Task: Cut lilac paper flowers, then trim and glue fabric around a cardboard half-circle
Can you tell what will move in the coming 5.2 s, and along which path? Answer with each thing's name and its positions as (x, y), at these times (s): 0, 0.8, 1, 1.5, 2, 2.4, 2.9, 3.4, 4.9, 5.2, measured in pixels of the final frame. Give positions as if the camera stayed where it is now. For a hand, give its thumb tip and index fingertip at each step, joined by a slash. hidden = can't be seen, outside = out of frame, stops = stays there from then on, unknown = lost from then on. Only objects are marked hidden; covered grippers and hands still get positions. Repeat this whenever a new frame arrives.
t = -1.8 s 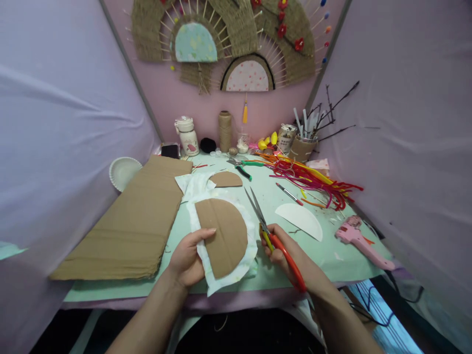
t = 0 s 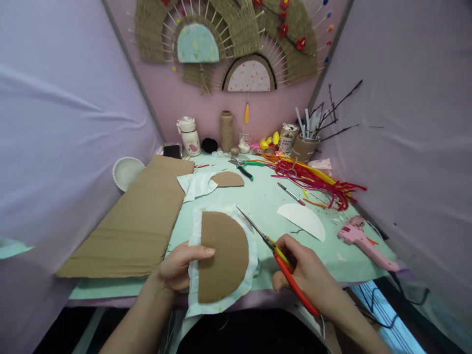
cardboard half-circle with pale fabric backing: (222, 257) (215, 253) (214, 253) (213, 257) (213, 261) (211, 261) (211, 264) (209, 268) (210, 275) (210, 274)
red and yellow handled scissors: (276, 252) (277, 255) (277, 256) (274, 258) (275, 261) (277, 262) (276, 264) (276, 267) stops
left hand: (214, 252)/(223, 247) (205, 249)/(215, 247) (203, 250)/(214, 246) (204, 258)/(217, 249) (206, 259)/(218, 252) (204, 260)/(215, 253) (202, 266)/(215, 257) (203, 272)/(216, 263) (205, 279)/(220, 265) (205, 278)/(219, 265)
right hand: (273, 277)/(283, 261) (283, 277)/(287, 266) (283, 282)/(287, 267) (283, 290)/(282, 269) (278, 290)/(287, 272) (278, 287)/(289, 273) (282, 299)/(286, 274) (281, 305)/(286, 279) (277, 311)/(283, 277) (278, 313)/(282, 276)

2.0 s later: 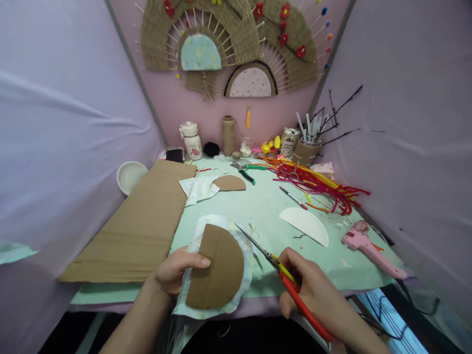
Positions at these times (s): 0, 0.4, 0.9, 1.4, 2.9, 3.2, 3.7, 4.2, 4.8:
cardboard half-circle with pale fabric backing: (216, 266) (214, 266) (213, 270) (212, 273) (213, 281) (213, 279) (214, 282) stops
red and yellow handled scissors: (279, 266) (280, 268) (280, 270) (279, 274) (277, 275) (277, 275) (276, 274) (277, 277) (280, 278)
left hand: (209, 265)/(221, 258) (206, 266)/(217, 258) (205, 272)/(218, 262) (205, 278)/(219, 269) (208, 285)/(222, 271) (207, 284)/(222, 271) (209, 286)/(224, 274) (209, 288)/(224, 271) (207, 290)/(223, 272)
right hand: (281, 297)/(291, 279) (282, 294)/(293, 279) (286, 307)/(290, 281) (285, 313)/(290, 286) (281, 320)/(287, 284) (282, 322)/(286, 283) (280, 319)/(283, 281) (282, 316)/(288, 289) (286, 310)/(295, 291)

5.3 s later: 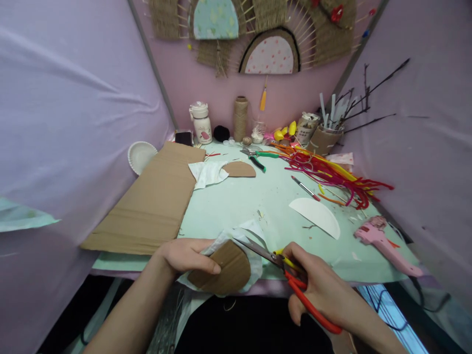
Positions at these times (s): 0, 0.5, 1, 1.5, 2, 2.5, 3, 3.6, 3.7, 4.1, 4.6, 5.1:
cardboard half-circle with pale fabric backing: (223, 266) (224, 270) (224, 270) (224, 258) (222, 184) (236, 171) (230, 169) (235, 174) (236, 175) (242, 188) (233, 188) (213, 180)
red and yellow handled scissors: (284, 264) (283, 264) (285, 265) (285, 226) (257, 203) (257, 202) (257, 202) (257, 202) (257, 202) (257, 202) (257, 202) (259, 198)
left hand: (219, 273)/(234, 264) (220, 276)/(234, 268) (220, 277)/(238, 266) (224, 249)/(232, 240) (208, 174)/(219, 168) (207, 172)/(217, 164) (217, 177)/(216, 165) (237, 188)/(230, 173) (235, 188)/(233, 176) (236, 193)/(236, 184) (226, 186)/(225, 176) (211, 183)/(206, 170)
right hand: (292, 304)/(295, 273) (288, 301)/(296, 275) (290, 292)/(298, 275) (278, 234)/(293, 234) (255, 194)/(255, 194) (254, 174)/(252, 169) (250, 177)/(246, 178) (247, 178)/(252, 184) (249, 178)/(253, 185) (249, 184)/(249, 178) (262, 176)/(258, 183) (264, 202)/(266, 202)

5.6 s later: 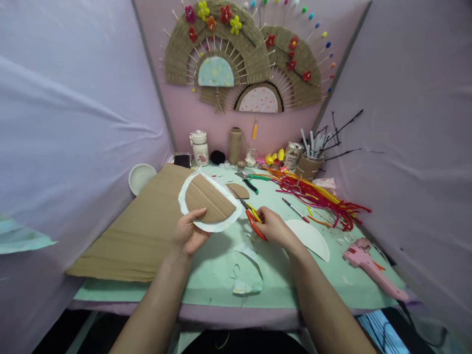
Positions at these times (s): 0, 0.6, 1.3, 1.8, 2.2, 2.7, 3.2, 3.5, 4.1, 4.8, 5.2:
cardboard half-circle with pale fabric backing: (209, 202) (202, 209) (203, 212) (205, 213) (205, 214) (205, 214) (205, 213) (205, 215) (208, 217) (210, 219) (212, 221)
red and yellow handled scissors: (251, 214) (259, 267) (261, 271) (263, 274) (263, 272) (264, 274) (266, 276) stops
left hand: (207, 209)/(205, 193) (195, 220)/(202, 195) (197, 224)/(204, 199) (197, 224)/(207, 199) (198, 225)/(207, 201) (198, 225)/(207, 201) (198, 225)/(208, 203) (198, 226)/(209, 203) (201, 229)/(213, 206) (204, 230)/(213, 206) (206, 232)/(214, 207)
right hand: (253, 221)/(255, 221) (263, 302)/(260, 273) (276, 299)/(263, 283) (269, 304)/(265, 286) (266, 315)/(266, 285) (265, 315)/(270, 289) (263, 310)/(271, 292) (268, 298)/(272, 292) (267, 305)/(270, 293) (266, 300)/(271, 292) (271, 306)/(270, 295)

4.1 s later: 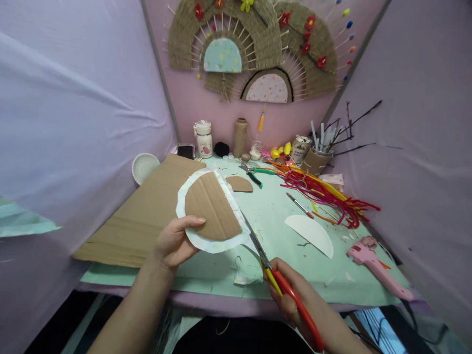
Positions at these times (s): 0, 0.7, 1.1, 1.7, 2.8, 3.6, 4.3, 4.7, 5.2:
cardboard half-circle with pale fabric backing: (212, 208) (213, 211) (215, 213) (217, 215) (226, 220) (225, 220) (230, 225) stops
left hand: (204, 221)/(216, 197) (207, 222)/(217, 197) (209, 223)/(218, 198) (212, 224)/(220, 199) (220, 233)/(227, 206) (220, 225)/(226, 207) (224, 231)/(231, 213) stops
right hand: (270, 298)/(272, 286) (269, 293)/(273, 285) (274, 300)/(272, 288) (265, 290)/(271, 286) (280, 286)/(272, 288) (280, 291)/(273, 285) (280, 285)/(272, 284) (278, 283)/(273, 284) (284, 289)/(274, 285)

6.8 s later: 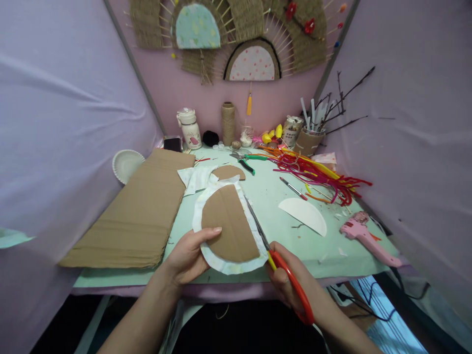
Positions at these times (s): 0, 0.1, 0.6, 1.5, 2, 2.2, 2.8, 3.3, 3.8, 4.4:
cardboard half-circle with pale fabric backing: (229, 225) (229, 225) (230, 227) (235, 232) (239, 237) (241, 238) (242, 240) (246, 246) stops
red and yellow handled scissors: (271, 254) (272, 254) (272, 254) (275, 253) (276, 252) (277, 251) (277, 250) (278, 248) stops
left hand: (221, 228)/(229, 213) (221, 229)/(229, 212) (222, 231)/(232, 216) (227, 235)/(238, 226) (231, 240)/(242, 232) (231, 242)/(243, 227) (235, 244)/(245, 226) (239, 250)/(251, 231) (240, 251)/(252, 234) (240, 252)/(253, 238)
right hand: (276, 264)/(273, 268) (275, 265)/(273, 268) (275, 267)/(274, 269) (272, 261)/(274, 265) (273, 259)/(275, 264) (276, 259)/(276, 264) (271, 257)/(277, 263) (275, 255)/(276, 262) (275, 252)/(280, 262) (281, 256)/(276, 261)

